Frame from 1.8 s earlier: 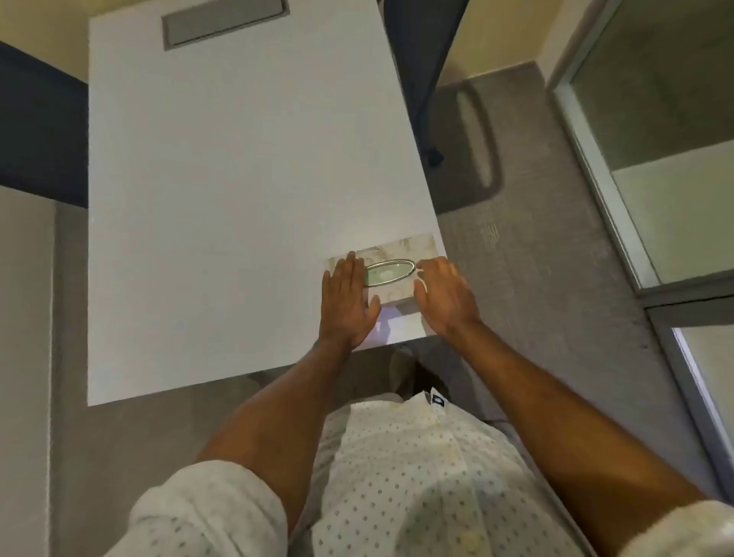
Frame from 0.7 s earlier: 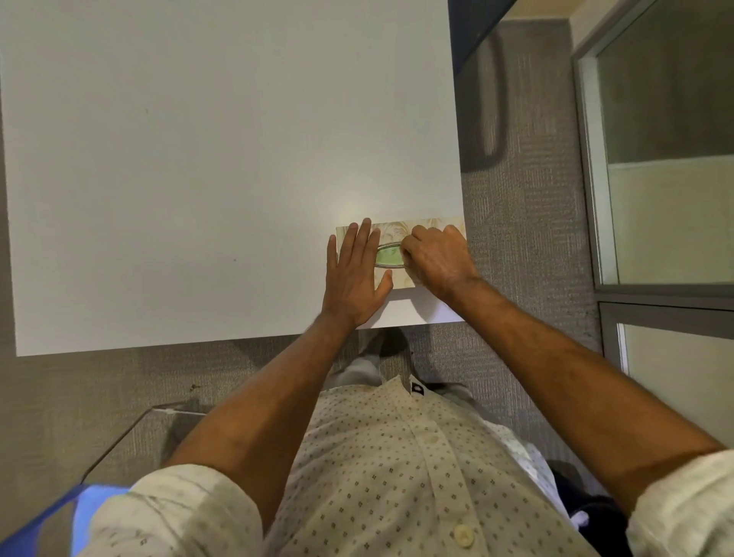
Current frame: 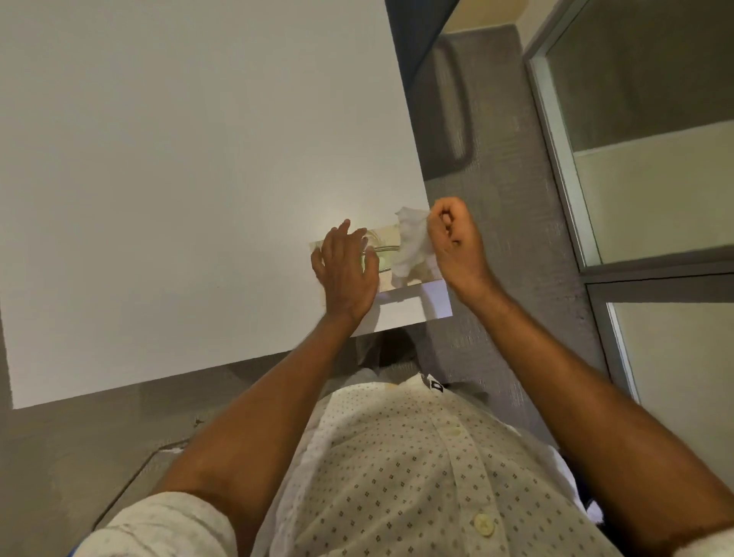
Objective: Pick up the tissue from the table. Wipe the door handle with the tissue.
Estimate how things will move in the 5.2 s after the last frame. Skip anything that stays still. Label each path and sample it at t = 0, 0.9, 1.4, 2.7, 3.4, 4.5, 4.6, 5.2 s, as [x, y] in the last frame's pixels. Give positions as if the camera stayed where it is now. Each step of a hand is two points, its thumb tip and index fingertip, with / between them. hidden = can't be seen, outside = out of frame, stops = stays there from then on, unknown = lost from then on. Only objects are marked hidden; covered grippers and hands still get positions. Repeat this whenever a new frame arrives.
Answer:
white paper tissue: [413, 243] outside outside outside outside outside outside outside
left hand: [371, 246]/[362, 235] outside outside outside outside outside outside outside
right hand: [430, 218]/[429, 222] outside outside outside outside outside outside outside

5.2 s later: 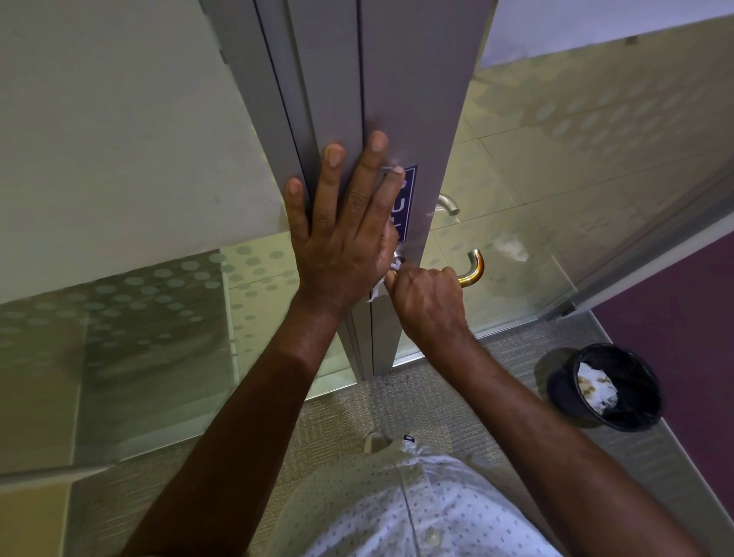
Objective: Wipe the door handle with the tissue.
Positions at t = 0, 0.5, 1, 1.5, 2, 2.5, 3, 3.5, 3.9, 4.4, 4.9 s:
white paper tissue: [381, 285] [387, 280] [396, 271] [384, 285] [389, 284] [391, 290] [401, 297] [413, 294] [412, 299] [417, 300] [432, 293]
left hand: [381, 199]/[382, 151] [382, 200]/[383, 153] [386, 206]/[386, 160] [384, 206]/[386, 160] [387, 206]/[388, 160] [385, 207]/[388, 159] [378, 207]/[387, 161] [376, 208]/[386, 163] [373, 207]/[382, 166] [370, 205]/[378, 167] [371, 200]/[368, 155]
right hand: [405, 287]/[405, 280] [406, 290]/[408, 286] [396, 284]/[408, 283] [395, 283]/[394, 278] [410, 284]/[409, 283] [392, 279]/[417, 289] [413, 294]/[423, 290] [435, 296]/[427, 285] [424, 291]/[429, 284] [424, 295]/[439, 286] [440, 287]/[438, 275]

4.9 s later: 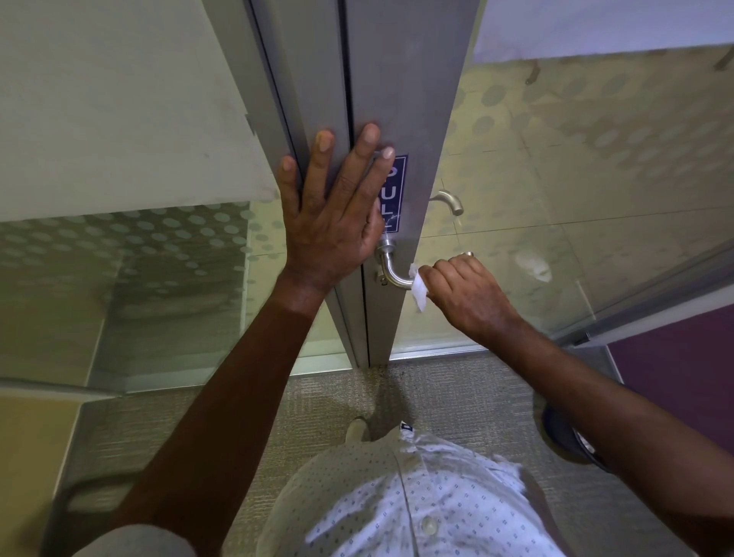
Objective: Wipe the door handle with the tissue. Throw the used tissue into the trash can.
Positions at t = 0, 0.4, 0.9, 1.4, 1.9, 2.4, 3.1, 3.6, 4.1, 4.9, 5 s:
white paper tissue: [419, 288] [427, 290] [433, 296] [437, 289] [448, 289] [447, 272] [455, 273] [453, 278] [422, 286] [542, 351] [582, 364]
left hand: [365, 184]/[363, 138] [365, 184]/[359, 136] [364, 185]/[360, 137] [364, 184]/[360, 136] [364, 184]/[360, 135] [363, 184]/[361, 136] [363, 185]/[360, 136] [367, 185]/[363, 137] [368, 187]/[368, 139] [517, 281]/[546, 244] [572, 317]/[600, 284]
right hand: [428, 284]/[428, 272] [442, 281]/[434, 268] [431, 278]/[444, 272] [436, 275]/[452, 268] [456, 277]/[454, 267] [460, 258]/[448, 264] [463, 279]/[457, 262] [467, 254]/[466, 262] [441, 284]/[410, 277] [541, 345]/[540, 334] [592, 370]/[591, 358]

